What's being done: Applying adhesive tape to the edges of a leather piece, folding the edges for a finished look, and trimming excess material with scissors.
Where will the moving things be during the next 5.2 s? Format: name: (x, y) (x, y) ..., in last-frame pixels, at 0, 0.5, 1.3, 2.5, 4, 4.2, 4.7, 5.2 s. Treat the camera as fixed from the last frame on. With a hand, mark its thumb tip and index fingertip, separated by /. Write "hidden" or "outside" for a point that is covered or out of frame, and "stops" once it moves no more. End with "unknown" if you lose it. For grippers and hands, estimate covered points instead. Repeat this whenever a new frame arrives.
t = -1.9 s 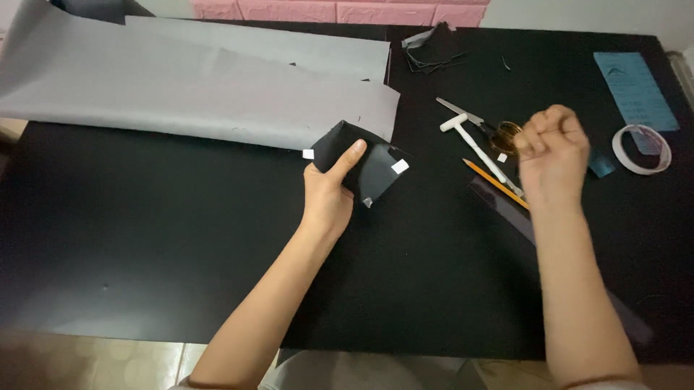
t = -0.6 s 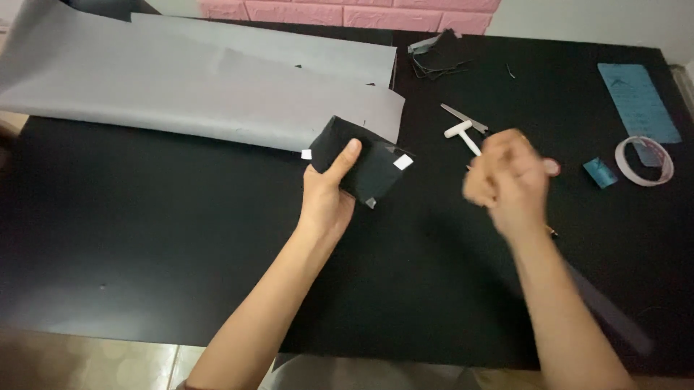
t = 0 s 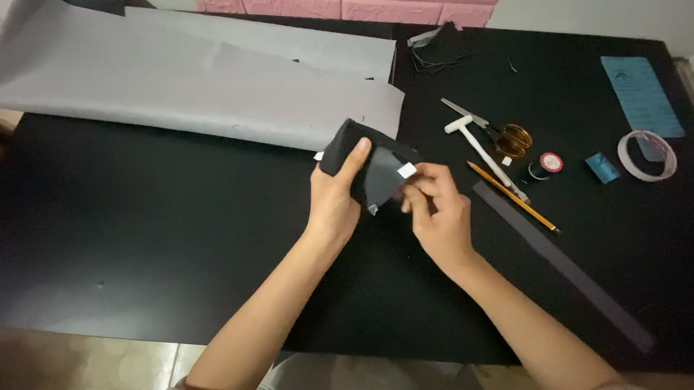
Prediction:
black leather piece with tape tabs: (371, 165) (383, 173) (398, 178) (402, 187) (403, 191) (395, 178) (382, 180) (371, 170)
left hand: (370, 143)/(362, 146) (391, 158)/(377, 147) (404, 166)/(394, 160) (407, 176)/(394, 164) (409, 184)/(397, 166) (406, 173)/(388, 152) (413, 178)/(393, 172) (396, 173)/(379, 162)
right hand: (409, 186)/(409, 173) (409, 182)/(401, 169) (419, 188)/(409, 168) (407, 202)/(403, 177) (415, 207)/(429, 183) (413, 194)/(409, 180) (416, 176)/(415, 174) (484, 162)/(477, 165)

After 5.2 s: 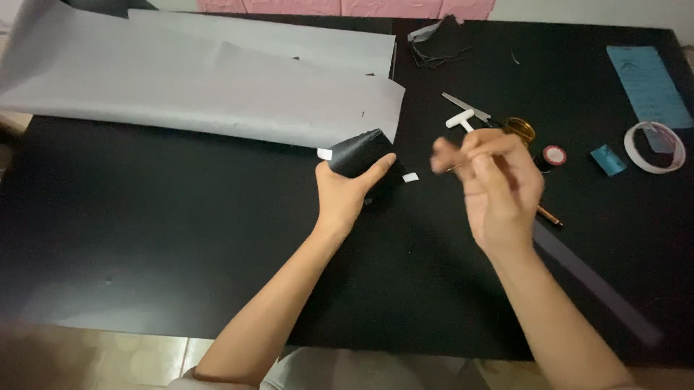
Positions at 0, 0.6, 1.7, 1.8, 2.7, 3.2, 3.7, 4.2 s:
black leather piece with tape tabs: (369, 165) (312, 135) (386, 175) (386, 175) (386, 175) (386, 176) (382, 176) (378, 167)
sewing needle with thread: (457, 166) hidden (420, 179) (419, 180) hidden hidden (415, 163) (428, 159)
left hand: (393, 167)/(377, 156) (330, 123)/(295, 130) (402, 179)/(396, 159) (403, 180)/(397, 161) (406, 183)/(401, 164) (412, 179)/(403, 166) (411, 171)/(401, 162) (402, 171)/(392, 157)
right hand: (479, 154)/(472, 157) (584, 106)/(580, 116) (432, 182)/(425, 176) (432, 182)/(424, 177) (430, 182)/(420, 179) (422, 184)/(416, 182) (427, 167)/(414, 174) (445, 167)/(437, 160)

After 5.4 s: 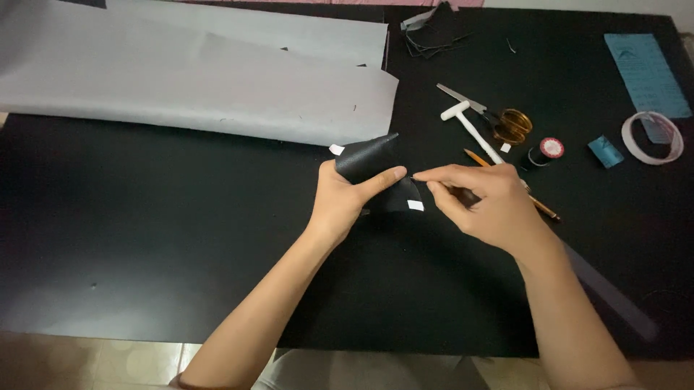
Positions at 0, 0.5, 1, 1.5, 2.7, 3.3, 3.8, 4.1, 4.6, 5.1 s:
black leather piece with tape tabs: (377, 173) (375, 172) (375, 170) (373, 173) (386, 168) (396, 182) (340, 149) (355, 154) (337, 144) (322, 136)
sewing needle with thread: (412, 178) (407, 173) hidden hidden hidden hidden hidden hidden (545, 106) hidden
left hand: (403, 176)/(395, 164) (400, 172)/(389, 163) (401, 168)/(397, 169) (401, 162)/(392, 167) (389, 158)/(382, 155) (390, 162)/(388, 158) (327, 120)/(332, 131) (342, 130)/(342, 136) (323, 126)/(321, 112) (305, 117)/(305, 106)
right hand: (434, 185)/(416, 179) (429, 182)/(414, 176) (416, 179)/(404, 173) (413, 181)/(408, 176) (402, 177)/(398, 169) (415, 192)/(411, 175) (436, 152)/(435, 144) (495, 126)/(496, 128) (527, 124)/(543, 118) (552, 125)/(571, 112)

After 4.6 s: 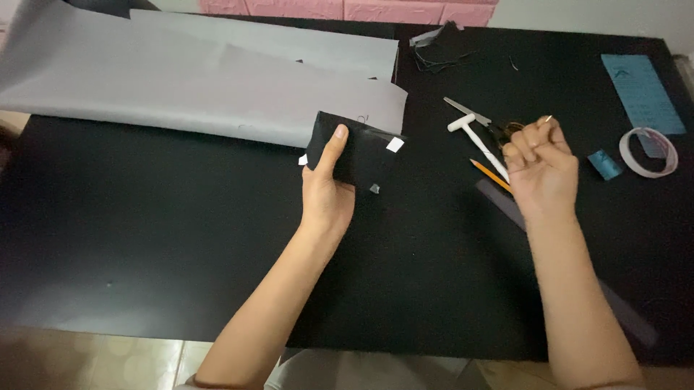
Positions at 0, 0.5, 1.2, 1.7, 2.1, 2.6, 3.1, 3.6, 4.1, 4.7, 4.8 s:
black leather piece with tape tabs: (352, 149) (339, 141) (391, 171) (412, 197) (414, 205) (417, 196) (415, 196) (409, 199) (410, 205) (419, 208) (420, 209)
left hand: (342, 132)/(338, 119) (325, 123)/(323, 114) (395, 149)/(390, 154) (394, 152)/(385, 143) (409, 180)/(413, 178) (413, 182)/(414, 166) (403, 178)/(403, 169) (402, 185)/(398, 167) (411, 191)/(413, 181) (417, 190)/(417, 182) (413, 174)/(419, 181)
right hand: (531, 136)/(547, 130) (554, 138)/(572, 125) (451, 164)/(448, 155) (433, 187)/(432, 193) (434, 197)/(429, 198) (499, 152)/(479, 158) (465, 173)/(449, 178) (438, 177)/(440, 183) (436, 185)/(443, 194) (440, 187)/(448, 195) (440, 187)/(450, 194)

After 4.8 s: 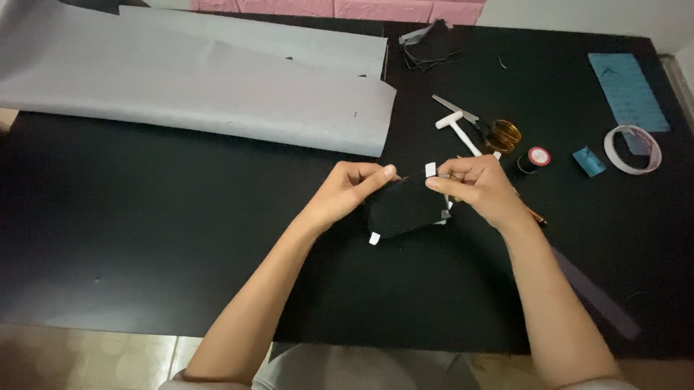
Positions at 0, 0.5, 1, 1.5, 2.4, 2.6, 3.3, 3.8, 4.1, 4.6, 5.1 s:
black leather piece with tape tabs: (408, 205) (406, 210) (420, 173) (412, 194) (412, 192) (416, 183) (410, 182) (406, 178) (421, 163) (421, 162) (391, 160)
left hand: (400, 170)/(406, 177) (400, 182)/(406, 180) (336, 133)/(356, 136) (397, 172)/(403, 166) (403, 181)/(403, 168) (389, 156)/(391, 156) (399, 182)/(398, 175) (394, 176)/(395, 176) (380, 151)/(393, 165) (387, 177)/(385, 166) (379, 157)/(405, 159)
right hand: (428, 183)/(438, 190) (421, 183)/(427, 193) (449, 152)/(452, 164) (434, 170)/(441, 181) (436, 163)/(436, 178) (442, 156)/(440, 169) (441, 158)/(443, 177) (435, 163)/(447, 179) (452, 153)/(462, 164) (452, 153)/(462, 167) (429, 172)/(431, 168)

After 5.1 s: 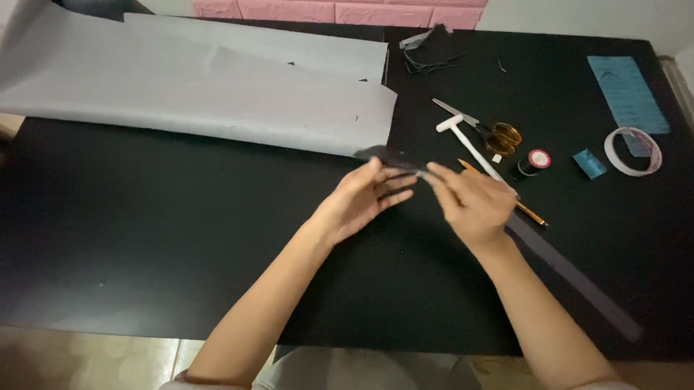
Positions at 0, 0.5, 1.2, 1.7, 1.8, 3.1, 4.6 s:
black leather piece with tape tabs: (393, 163) (354, 145) (378, 169) (412, 207) (402, 216) (369, 177) (374, 196)
amber-handled scissors: (480, 126) (480, 126) (480, 126) (480, 126) (480, 126) (515, 134) (442, 187)
left hand: (380, 160)/(406, 162) (359, 145)/(353, 130) (365, 148)/(372, 151) (405, 224)/(392, 128) (401, 205)/(406, 164) (359, 160)/(360, 170) (365, 175)/(356, 189)
right hand: (430, 175)/(432, 171) (481, 154)/(487, 137) (420, 193)/(419, 171) (425, 205)/(413, 198) (414, 216)/(414, 218) (530, 167)/(534, 136) (465, 204)/(483, 192)

